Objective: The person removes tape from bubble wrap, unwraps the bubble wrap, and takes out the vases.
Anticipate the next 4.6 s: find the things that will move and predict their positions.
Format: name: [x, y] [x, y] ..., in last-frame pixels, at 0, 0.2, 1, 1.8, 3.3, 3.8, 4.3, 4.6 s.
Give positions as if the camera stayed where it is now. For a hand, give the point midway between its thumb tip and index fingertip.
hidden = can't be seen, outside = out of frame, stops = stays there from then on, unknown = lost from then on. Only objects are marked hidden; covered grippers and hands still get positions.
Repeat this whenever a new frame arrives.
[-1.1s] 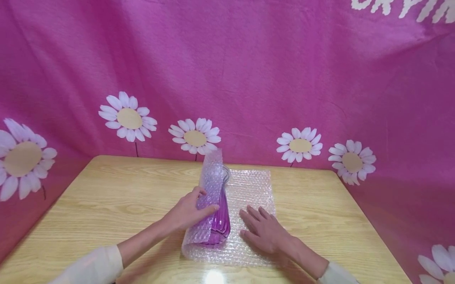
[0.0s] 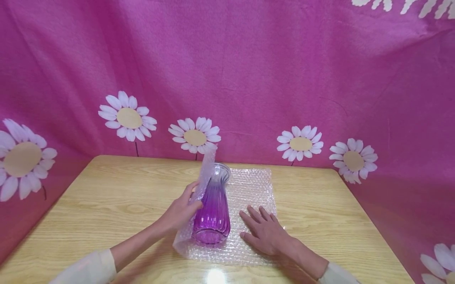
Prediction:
left hand: [205, 189] [201, 188] [188, 190] [179, 190] [181, 189] [191, 187] [200, 184] [203, 183]

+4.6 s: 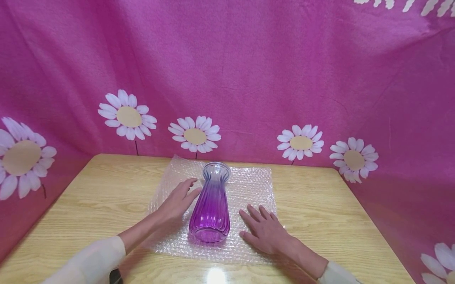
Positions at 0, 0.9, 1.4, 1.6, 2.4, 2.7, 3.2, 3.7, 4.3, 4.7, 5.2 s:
purple glass vase: [212, 205] [212, 205] [213, 205] [213, 205] [211, 205] [212, 205] [212, 202] [206, 182] [206, 163] [207, 155] [210, 147]
left hand: [203, 182] [216, 182] [221, 185] [223, 187] [223, 186] [223, 187] [223, 187] [217, 167] [212, 147] [214, 139] [217, 133]

